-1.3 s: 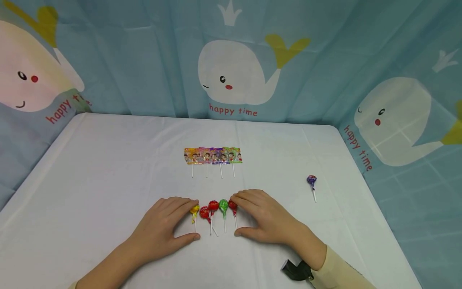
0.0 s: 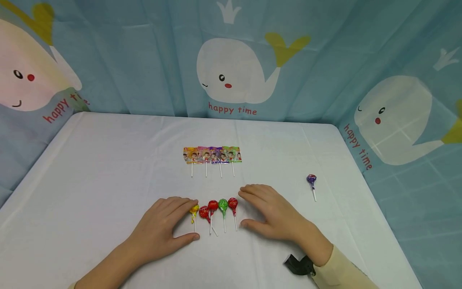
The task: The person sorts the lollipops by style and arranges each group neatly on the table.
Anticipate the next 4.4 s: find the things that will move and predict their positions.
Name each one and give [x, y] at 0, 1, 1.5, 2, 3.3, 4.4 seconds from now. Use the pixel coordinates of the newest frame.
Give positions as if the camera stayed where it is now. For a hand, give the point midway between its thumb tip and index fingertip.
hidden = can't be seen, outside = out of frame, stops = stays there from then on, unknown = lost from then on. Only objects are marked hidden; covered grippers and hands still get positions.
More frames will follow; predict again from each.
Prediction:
right hand: [236, 210] [249, 202] [255, 199] [261, 195] [286, 185] [306, 187]

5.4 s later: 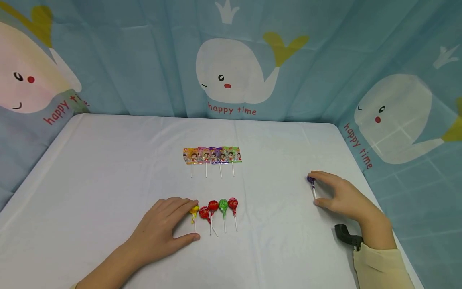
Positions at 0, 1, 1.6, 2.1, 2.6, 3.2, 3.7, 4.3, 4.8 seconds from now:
purple round lollipop: [312, 182] [311, 182] [310, 182] [309, 182] [305, 183] [303, 183] [300, 184] [297, 185] [294, 186]

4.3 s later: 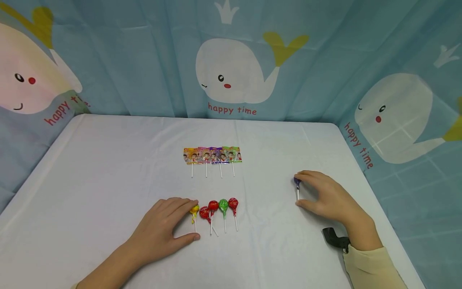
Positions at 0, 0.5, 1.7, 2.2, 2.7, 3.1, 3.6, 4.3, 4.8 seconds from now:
purple round lollipop: [297, 185] [294, 186] [284, 192] [280, 194] [277, 195] [274, 196] [271, 198] [265, 201] [261, 202]
right hand: [293, 191] [290, 192] [280, 198] [276, 200] unknown

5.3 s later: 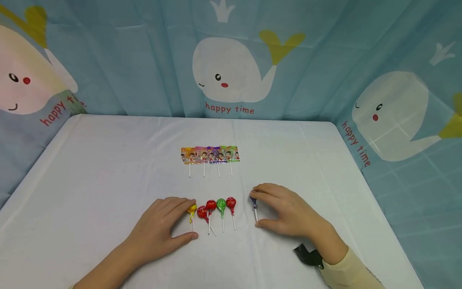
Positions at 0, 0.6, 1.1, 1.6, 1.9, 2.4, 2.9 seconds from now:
purple round lollipop: [255, 205] [246, 209] [243, 210] stops
right hand: [250, 212] [241, 217] [239, 217] [237, 218] unknown

